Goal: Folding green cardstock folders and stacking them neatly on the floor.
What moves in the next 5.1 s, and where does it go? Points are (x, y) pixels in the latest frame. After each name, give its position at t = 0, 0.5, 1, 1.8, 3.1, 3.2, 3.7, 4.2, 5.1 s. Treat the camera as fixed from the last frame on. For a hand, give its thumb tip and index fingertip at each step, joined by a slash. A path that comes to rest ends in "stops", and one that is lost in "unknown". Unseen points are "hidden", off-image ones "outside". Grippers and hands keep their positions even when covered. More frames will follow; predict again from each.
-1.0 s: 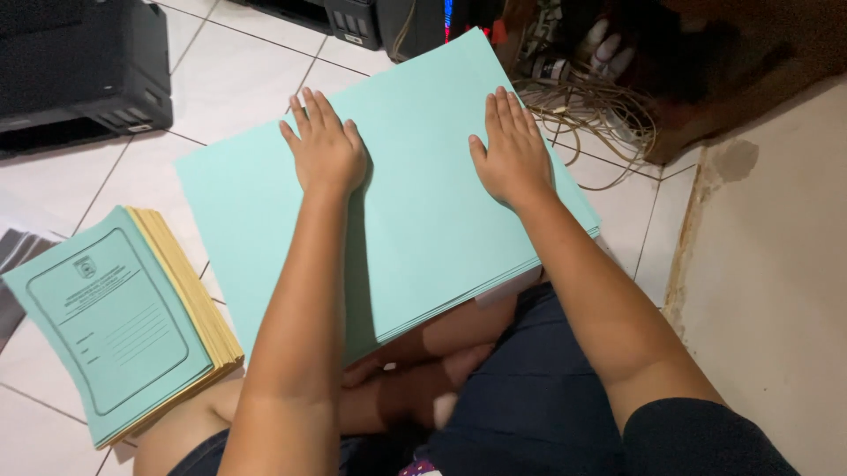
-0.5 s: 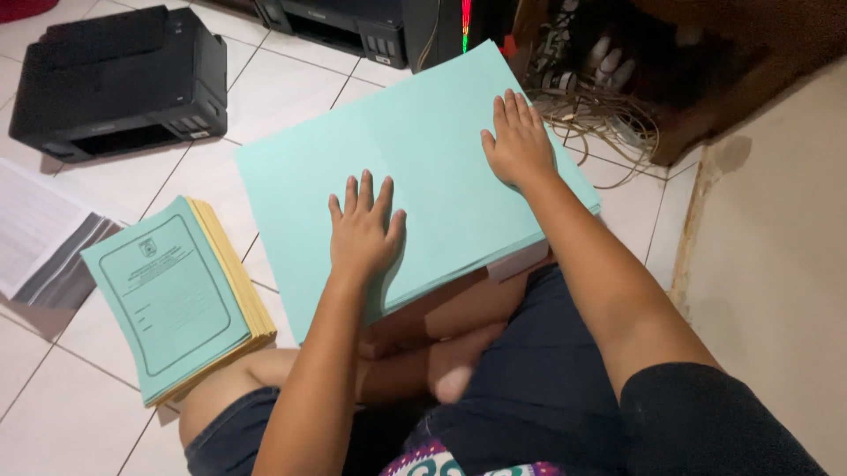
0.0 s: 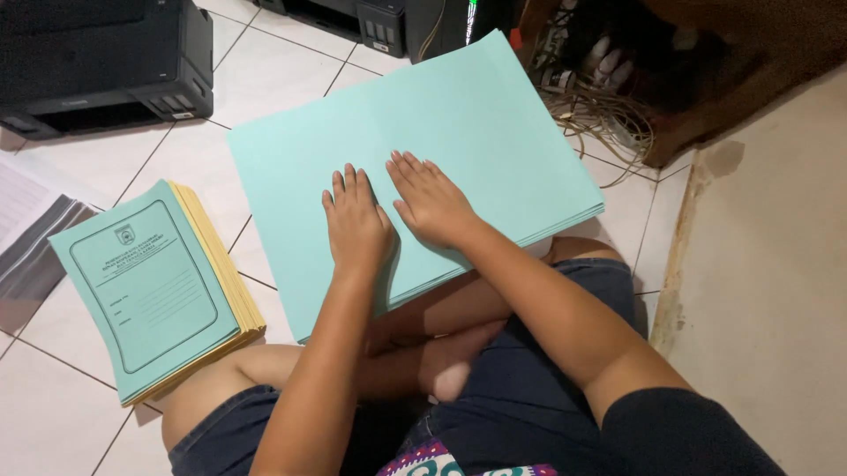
left hand: (373, 206)/(362, 172) (371, 210)/(359, 174) (388, 207)/(371, 178) (385, 124)/(366, 98) (358, 262)/(339, 230) stops
right hand: (396, 200)/(390, 164) (381, 108)/(382, 76) (503, 124)/(518, 98) (504, 139)/(518, 109) (375, 196)/(384, 158) (367, 185)/(379, 150) (368, 213)/(382, 175) (355, 184)/(368, 147) (453, 125)/(471, 91)

